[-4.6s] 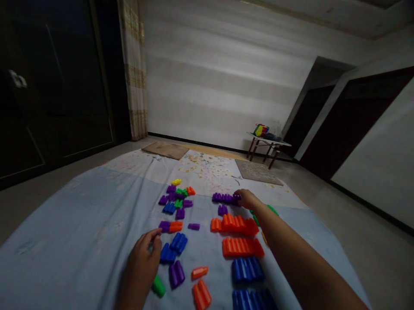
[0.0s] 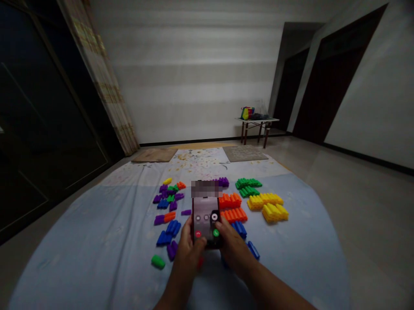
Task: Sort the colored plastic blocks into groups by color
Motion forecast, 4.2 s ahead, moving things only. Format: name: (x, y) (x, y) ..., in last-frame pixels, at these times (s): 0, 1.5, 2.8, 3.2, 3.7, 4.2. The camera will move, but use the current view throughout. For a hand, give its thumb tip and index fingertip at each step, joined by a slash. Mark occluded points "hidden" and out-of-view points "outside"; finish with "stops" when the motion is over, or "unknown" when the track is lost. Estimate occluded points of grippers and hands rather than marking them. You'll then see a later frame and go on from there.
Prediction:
smartphone in red case: (206, 219) (200, 223) (194, 221) stops
right hand: (217, 224)/(206, 215) (200, 210)/(204, 191) (205, 217)/(208, 204) (207, 232)/(205, 215) (211, 241)/(202, 223) (208, 242)/(202, 223)

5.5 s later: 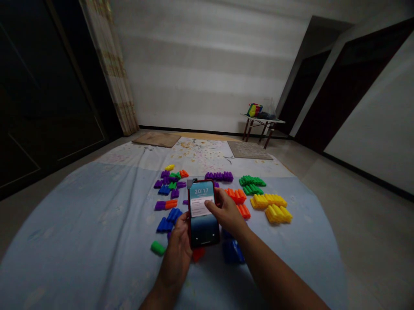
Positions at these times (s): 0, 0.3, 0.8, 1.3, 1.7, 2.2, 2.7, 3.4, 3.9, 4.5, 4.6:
right hand: (207, 203)/(207, 192) (211, 224)/(209, 200) (208, 237)/(208, 202) (207, 231)/(208, 207) (210, 225)/(208, 208) (214, 229)/(210, 208) (214, 240)/(211, 210) (212, 206)/(212, 201) (210, 204)/(211, 201) (213, 207)/(212, 201) (214, 207)/(212, 201)

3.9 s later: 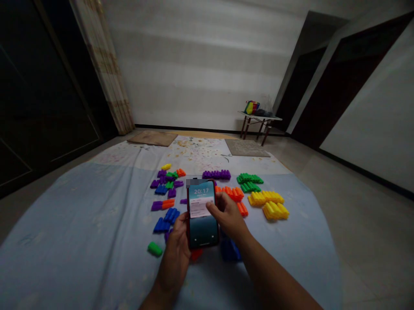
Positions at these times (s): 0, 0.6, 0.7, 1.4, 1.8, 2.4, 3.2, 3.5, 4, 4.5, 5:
right hand: (207, 203)/(208, 200) (210, 206)/(209, 200) (211, 206)/(209, 200) (213, 227)/(209, 206) (215, 246)/(212, 207) (215, 243)/(212, 207) (206, 226)/(207, 196) (205, 193)/(211, 185) (212, 226)/(208, 203) (212, 230)/(208, 213) (221, 211)/(214, 216)

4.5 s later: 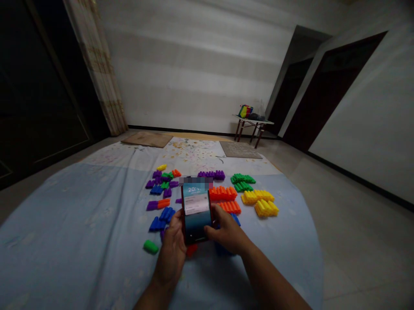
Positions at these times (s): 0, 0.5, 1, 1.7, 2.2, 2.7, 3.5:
smartphone in red case: (197, 212) (194, 213) (189, 219) (182, 227) (167, 236) (83, 272) (31, 303)
left hand: (180, 217)/(187, 203) (179, 219)/(184, 205) (172, 224)/(179, 208) (164, 235)/(171, 215) (142, 251)/(151, 228) outside/(63, 270) outside
right hand: (207, 226)/(203, 210) (215, 208)/(208, 213) (205, 227)/(202, 220) (200, 245)/(198, 221) (204, 238)/(202, 220) (200, 245)/(198, 229) (199, 249)/(196, 233)

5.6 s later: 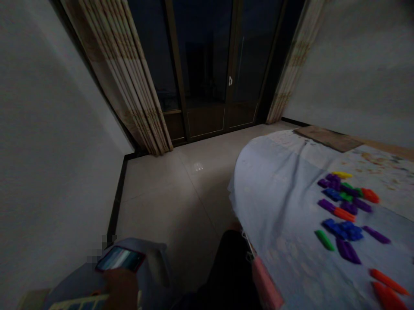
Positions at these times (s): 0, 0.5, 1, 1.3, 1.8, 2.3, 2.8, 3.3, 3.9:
purple plastic block: (348, 251) (348, 251) (348, 251) (348, 251) (348, 251) (348, 251) (348, 251) (339, 235) (344, 238)

